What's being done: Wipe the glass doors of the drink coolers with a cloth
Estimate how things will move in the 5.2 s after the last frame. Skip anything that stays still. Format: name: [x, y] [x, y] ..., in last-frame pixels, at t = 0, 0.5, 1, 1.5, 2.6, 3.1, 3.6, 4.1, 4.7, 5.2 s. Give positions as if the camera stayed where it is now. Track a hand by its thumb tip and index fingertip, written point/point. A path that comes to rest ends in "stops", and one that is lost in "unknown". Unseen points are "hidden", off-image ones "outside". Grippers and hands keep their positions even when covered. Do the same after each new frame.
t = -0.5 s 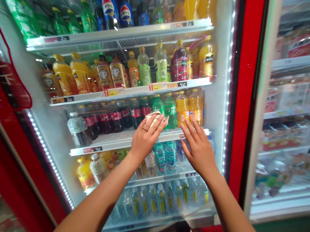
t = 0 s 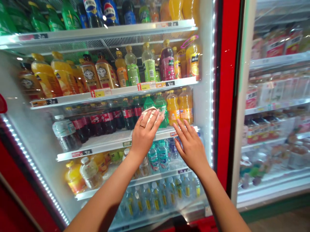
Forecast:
white cleaning cloth: [152, 114] [159, 110] [163, 107] [170, 106] [195, 106] [202, 105] [208, 109] [216, 107] [227, 97] [227, 102]
left hand: [155, 126]/[165, 115] [160, 122]/[172, 111] [165, 119]/[178, 106] [171, 119]/[186, 106] [196, 118]/[210, 107] [202, 119]/[217, 107] [205, 122]/[223, 110] [211, 119]/[228, 106] [232, 108]/[239, 101] [223, 113]/[235, 102]
right hand: [177, 138]/[177, 123] [179, 136]/[183, 121] [182, 135]/[186, 119] [188, 133]/[194, 117] [203, 130]/[209, 113] [208, 131]/[214, 114] [215, 131]/[221, 116] [216, 132]/[223, 117] [217, 132]/[223, 118] [217, 134]/[222, 120]

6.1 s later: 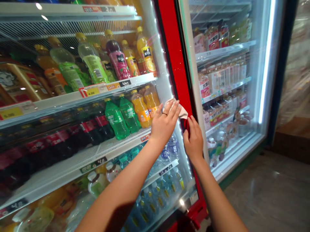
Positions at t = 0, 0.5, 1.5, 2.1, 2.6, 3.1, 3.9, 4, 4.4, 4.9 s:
white cleaning cloth: [175, 108] [174, 107] [165, 113] [158, 111] [149, 113] [144, 119] [140, 123] [139, 129] [136, 122] [130, 125]
left hand: [172, 119]/[182, 106] [170, 120]/[180, 105] [164, 125]/[173, 112] [156, 125]/[165, 109] [146, 127]/[155, 110] [141, 131]/[149, 114] [138, 135]/[146, 121] [136, 138]/[145, 126] [137, 133]/[143, 118] [132, 136]/[137, 123]
right hand: [187, 130]/[187, 116] [186, 130]/[187, 116] [181, 134]/[180, 119] [171, 134]/[168, 120] [166, 137]/[161, 122] [163, 138]/[158, 122] [158, 139]/[151, 125] [158, 139]/[152, 124] [151, 142]/[142, 128] [147, 145]/[137, 131]

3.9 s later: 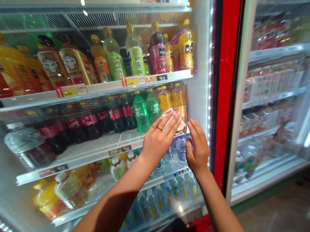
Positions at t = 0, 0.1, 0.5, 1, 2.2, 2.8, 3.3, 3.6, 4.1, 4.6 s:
white cleaning cloth: [174, 119] [171, 125] [170, 117] [164, 119] [146, 127] [141, 141] [132, 140] [138, 126] [134, 127] [133, 128]
left hand: [170, 131]/[181, 118] [168, 134]/[178, 122] [168, 129]/[179, 115] [164, 130]/[172, 118] [144, 139]/[153, 122] [119, 172]/[118, 152] unknown
right hand: [189, 139]/[190, 123] [190, 139]/[192, 122] [181, 140]/[181, 124] [178, 143]/[176, 127] [148, 143]/[151, 126] [145, 142]/[141, 138] [135, 147]/[127, 135] [142, 135]/[135, 124] [138, 136]/[129, 126] [139, 136]/[127, 125]

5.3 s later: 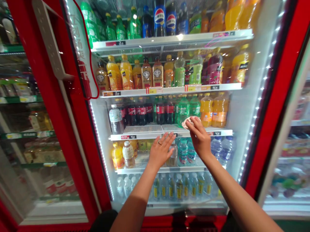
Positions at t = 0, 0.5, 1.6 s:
white cleaning cloth: [187, 123] [180, 121] [175, 124]
left hand: [173, 148]/[176, 136] [171, 149]/[174, 136] [155, 151]/[152, 138]
right hand: [191, 130]/[187, 122] [185, 128]/[179, 120] [178, 130]/[170, 123]

